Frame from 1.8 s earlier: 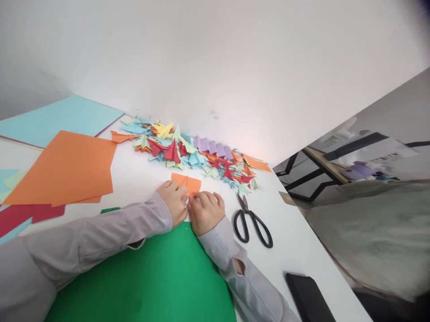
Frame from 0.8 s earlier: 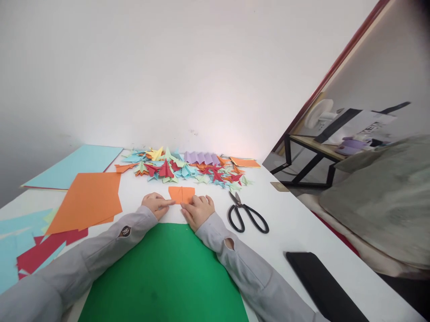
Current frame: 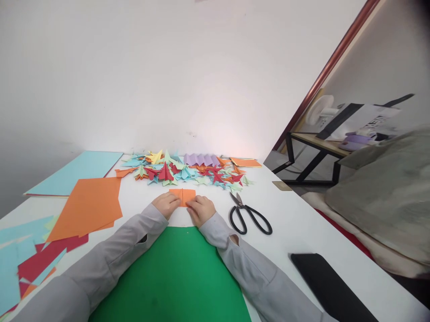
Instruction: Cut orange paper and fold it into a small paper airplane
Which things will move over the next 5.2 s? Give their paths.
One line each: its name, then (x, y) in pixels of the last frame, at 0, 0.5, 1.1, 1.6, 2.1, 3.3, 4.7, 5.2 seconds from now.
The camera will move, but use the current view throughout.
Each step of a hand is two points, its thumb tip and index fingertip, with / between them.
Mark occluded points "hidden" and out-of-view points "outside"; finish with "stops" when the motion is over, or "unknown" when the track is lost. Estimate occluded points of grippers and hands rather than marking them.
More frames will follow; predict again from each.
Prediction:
left hand: (177, 204)/(182, 203) (177, 200)/(180, 198) (178, 202)/(179, 206) (176, 200)/(179, 204) (175, 197)/(178, 198) (178, 201)/(172, 206) (177, 203)/(181, 205) (179, 202)/(178, 205)
right hand: (188, 209)/(185, 203) (181, 197)/(180, 200) (184, 202)/(183, 206) (184, 198)/(188, 207) (187, 197)/(190, 203) (184, 202)/(182, 204) stops

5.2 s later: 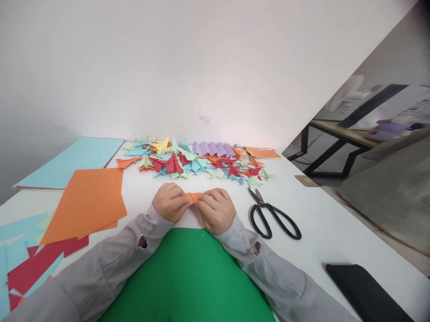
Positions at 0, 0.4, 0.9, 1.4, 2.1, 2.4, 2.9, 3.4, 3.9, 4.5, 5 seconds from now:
small folded orange paper: (193, 198) (194, 195) (191, 195) (192, 196) (195, 199) (184, 189) (196, 196) (200, 195) (200, 192) (200, 193) (200, 196)
left hand: (191, 201)/(190, 204) (191, 202)/(192, 205) (190, 198)/(184, 205) (190, 201)/(192, 203) (188, 200)/(191, 203) (175, 183)/(177, 184) (181, 185)/(183, 185) (189, 198)/(194, 194) (191, 196)/(192, 194) (191, 194)/(189, 181) (192, 195)/(187, 191)
right hand: (200, 203)/(196, 207) (199, 204)/(194, 205) (201, 201)/(195, 197) (197, 202)/(193, 202) (197, 200)/(204, 209) (205, 193)/(205, 193) (202, 193)/(204, 195) (206, 191)/(206, 190) (215, 191)/(199, 187) (196, 202)/(195, 192) (195, 202)/(198, 203)

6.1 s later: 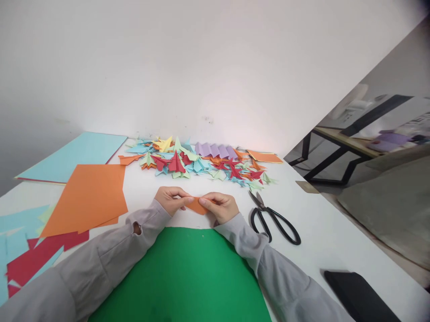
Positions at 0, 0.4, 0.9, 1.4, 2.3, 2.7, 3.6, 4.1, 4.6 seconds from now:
small folded orange paper: (197, 205) (196, 211) (199, 207) (197, 212) (195, 213) (193, 209) stops
left hand: (195, 199)/(191, 199) (196, 201)/(192, 203) (198, 201)/(194, 200) (198, 200)/(195, 201) (198, 202)/(195, 204) (196, 200)/(196, 200) (194, 199)/(191, 202) (195, 200)/(190, 205) (195, 197)/(182, 200)
right hand: (199, 199)/(199, 202) (196, 203)/(195, 206) (199, 199)/(199, 202) (196, 202)/(197, 204) (195, 204)/(197, 211) (196, 202)/(195, 206) (196, 202)/(194, 204) (196, 203)/(195, 205) (198, 200)/(201, 205)

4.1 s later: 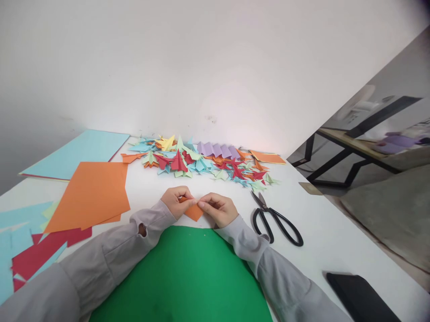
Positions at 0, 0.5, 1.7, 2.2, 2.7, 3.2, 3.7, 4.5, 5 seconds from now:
small folded orange paper: (193, 211) (195, 208) (198, 193) (196, 189) (198, 189) (200, 191) (199, 193) (199, 196) (202, 189)
left hand: (198, 200)/(192, 204) (198, 196)/(184, 198) (200, 198)/(189, 186) (199, 193)/(187, 183) (197, 191)/(189, 183) (198, 190)/(192, 184) (199, 194)/(192, 180) (196, 185)/(196, 196) (199, 190)/(198, 190)
right hand: (198, 203)/(197, 205) (200, 199)/(204, 204) (198, 202)/(200, 189) (202, 195)/(201, 210) (201, 197)/(205, 211) (200, 198)/(204, 211) (200, 200)/(203, 213) (197, 202)/(198, 212) (202, 197)/(200, 205)

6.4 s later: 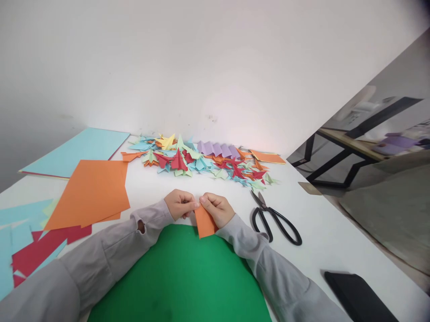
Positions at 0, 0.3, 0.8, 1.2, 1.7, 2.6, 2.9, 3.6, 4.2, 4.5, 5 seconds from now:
small folded orange paper: (204, 221) (207, 210) (207, 206) (206, 195) (204, 187) (197, 193) (198, 195) (193, 204) (193, 210) (193, 206) (193, 210)
left hand: (202, 204)/(193, 212) (205, 214)/(197, 217) (202, 214)/(196, 219) (200, 204)/(194, 209) (196, 192)/(190, 184) (201, 205)/(196, 180) (188, 200)/(194, 180) (194, 194)/(194, 190) (192, 195)/(192, 196) (187, 191)/(191, 191) (185, 197)/(189, 199)
right hand: (199, 197)/(202, 209) (207, 189)/(210, 203) (211, 186)/(211, 199) (211, 188)/(208, 194) (202, 193)/(203, 195) (202, 192)/(199, 203) (206, 189)/(202, 194) (201, 195)/(201, 192) (199, 198)/(198, 195) stops

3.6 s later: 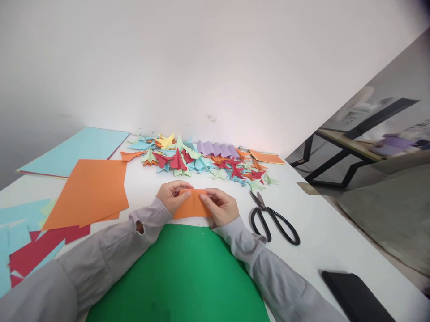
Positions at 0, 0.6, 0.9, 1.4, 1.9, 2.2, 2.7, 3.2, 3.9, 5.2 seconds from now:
small folded orange paper: (192, 204) (192, 210) (192, 206) (192, 210) (191, 210) (191, 210) (189, 211) stops
left hand: (193, 193)/(193, 190) (191, 194)/(191, 196) (186, 191)/(190, 191) (184, 197)/(188, 199) (187, 197)/(187, 199) stops
right hand: (200, 195)/(200, 192) (198, 198)/(198, 194) (200, 195)/(199, 194) (199, 197)/(198, 197) (199, 198)/(198, 196) (199, 198)/(197, 195) (201, 203)/(191, 202) (200, 205)/(193, 205) stops

